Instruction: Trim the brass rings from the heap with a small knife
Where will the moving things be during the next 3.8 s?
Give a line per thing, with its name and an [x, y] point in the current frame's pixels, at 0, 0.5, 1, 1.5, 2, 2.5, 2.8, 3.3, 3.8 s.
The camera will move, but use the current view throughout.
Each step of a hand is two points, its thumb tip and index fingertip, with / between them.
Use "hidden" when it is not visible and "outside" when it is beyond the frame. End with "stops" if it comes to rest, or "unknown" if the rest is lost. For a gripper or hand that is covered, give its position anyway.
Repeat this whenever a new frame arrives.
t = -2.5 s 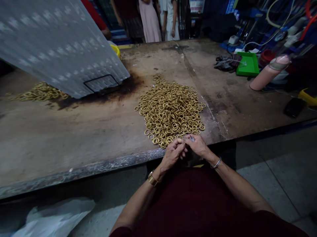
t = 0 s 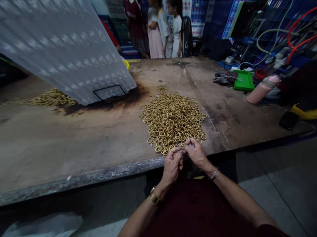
small knife: [191, 145] [190, 150] [191, 147] [187, 155] [186, 148] [178, 133] [184, 134] [189, 145] [192, 142]
brass ring: [183, 148] [181, 151] [182, 153] [181, 154] [180, 157] hidden hidden hidden hidden
left hand: [182, 151]/[180, 150] [183, 154]/[183, 154] [181, 154]/[182, 157] [184, 155]/[182, 158] [181, 157]/[181, 161] [178, 157]/[180, 158] [177, 154]/[176, 161] [182, 142]/[181, 143] [184, 145]/[183, 148]
right hand: [184, 145]/[186, 146] [182, 149]/[185, 152] [184, 149]/[185, 151] [186, 157]/[185, 159] [188, 152]/[186, 150] [180, 135]/[181, 135] [183, 135]/[182, 134] [185, 144]/[183, 143] [184, 142]/[185, 145]

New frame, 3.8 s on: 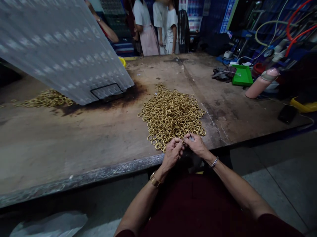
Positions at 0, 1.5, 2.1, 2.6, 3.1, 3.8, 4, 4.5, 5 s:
small knife: [192, 138] [189, 136] [190, 144] [183, 144] [185, 145] [188, 144] [188, 145] [188, 144] [184, 150]
bunch of brass rings: hidden [174, 150] [161, 154] [167, 162] hidden hidden hidden hidden [174, 160]
left hand: [184, 141]/[182, 143] [176, 139]/[177, 143] [162, 141]/[162, 145] [170, 150]/[170, 153] [179, 148]/[178, 147] [182, 150]/[182, 151] [181, 148]/[181, 151] [178, 148]/[177, 152] [176, 147]/[176, 151]
right hand: [184, 138]/[185, 141] [182, 137]/[181, 142] [187, 144]/[186, 144] [184, 146]/[183, 143] [185, 146]/[184, 144] [181, 144]/[182, 148] [180, 144]/[183, 149] [180, 145]/[182, 149] [181, 152]/[178, 153]

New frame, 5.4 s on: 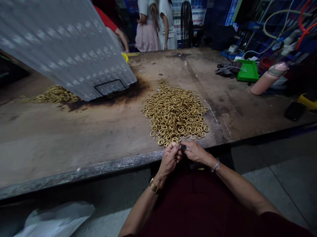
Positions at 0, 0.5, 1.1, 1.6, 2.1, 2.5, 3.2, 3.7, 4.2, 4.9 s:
small knife: [185, 147] [179, 136] [187, 133] [189, 131] [190, 135] [192, 137] [186, 146] [186, 133] [181, 131] [190, 128]
bunch of brass rings: [174, 156] [170, 157] [170, 151] hidden hidden hidden hidden [175, 158] [170, 155] hidden
left hand: [179, 145]/[177, 150] [172, 145]/[173, 150] [172, 140]/[173, 144] [183, 141]/[183, 138] [184, 142]/[183, 143] [183, 142]/[183, 146] [181, 145]/[181, 148] [176, 146]/[176, 152] [172, 143]/[173, 149] [179, 132]/[178, 130]
right hand: [185, 149]/[180, 150] [181, 138]/[179, 135] [183, 133]/[183, 135] [183, 140]/[184, 137] [182, 137]/[186, 139] [184, 138]/[186, 140] [187, 148]/[183, 149] [186, 135]/[184, 132] [182, 132]/[182, 133] [184, 131]/[185, 134]

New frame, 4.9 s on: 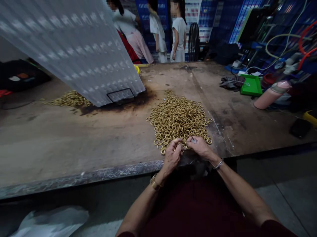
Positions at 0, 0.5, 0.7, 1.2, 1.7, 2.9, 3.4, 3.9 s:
small knife: [194, 140] [193, 140] [194, 140] [195, 142] [194, 145] [189, 152] [193, 138] [195, 137]
brass ring: [184, 142] [186, 147] [187, 147] [188, 147] [187, 148] [186, 155] hidden hidden
left hand: [183, 143]/[182, 141] [185, 144]/[184, 147] [187, 144]/[186, 147] [190, 145]/[187, 150] [189, 149]/[188, 154] [187, 154]/[186, 160] [183, 154]/[182, 155] [185, 153]/[183, 154]
right hand: [187, 143]/[188, 145] [186, 142]/[188, 144] [187, 142]/[189, 144] [188, 142]/[188, 145] [187, 146]/[188, 150] [192, 155]/[188, 154] [194, 140]/[194, 138] [194, 138]/[193, 137]

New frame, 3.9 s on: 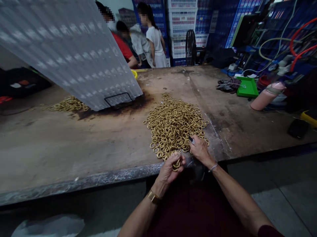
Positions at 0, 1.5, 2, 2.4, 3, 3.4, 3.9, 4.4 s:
small knife: [192, 140] [189, 148] [184, 156] [190, 148] [188, 153] [189, 153] [190, 153] [192, 154]
bunch of brass rings: [176, 164] [179, 165] [177, 165] [175, 165] [175, 166] [176, 168] [178, 170] [179, 169]
right hand: [191, 141]/[190, 140] [183, 147]/[184, 152] [186, 158]/[183, 159] [186, 148]/[185, 151] [181, 152]/[183, 157] [181, 154]/[185, 159] [182, 153]/[184, 158] [186, 154]/[186, 158]

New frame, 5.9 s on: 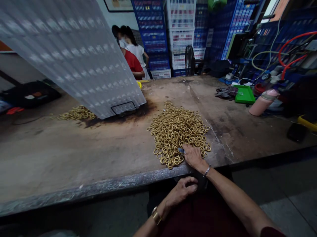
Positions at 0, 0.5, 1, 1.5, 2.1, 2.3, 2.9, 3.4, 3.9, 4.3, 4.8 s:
small knife: [181, 151] [191, 147] [198, 149] [194, 156] [194, 161] [197, 158] [195, 160] [197, 159] [193, 161] [204, 156] [198, 161]
brass ring: hidden [187, 149] [189, 157] [186, 160] [186, 160] [187, 159] [187, 163] [187, 165] [187, 166] [189, 167] hidden
left hand: [197, 188]/[199, 184] [186, 162]/[184, 158] [187, 160]/[188, 153] [187, 158]/[186, 160] [186, 161]/[185, 159] [186, 160]/[184, 158] [188, 165]/[187, 164] [187, 165]/[186, 166] [187, 166]/[187, 169] [188, 165]/[187, 166] [189, 163]/[188, 162]
right hand: [186, 151]/[183, 150] [186, 148]/[187, 151] [191, 156]/[194, 155] [186, 163]/[189, 162] [188, 160]/[187, 159] [189, 159]/[188, 161] [186, 160]/[191, 164] [190, 158]/[191, 162] [196, 165]/[192, 162] [203, 156]/[202, 153] [192, 160]/[193, 162]

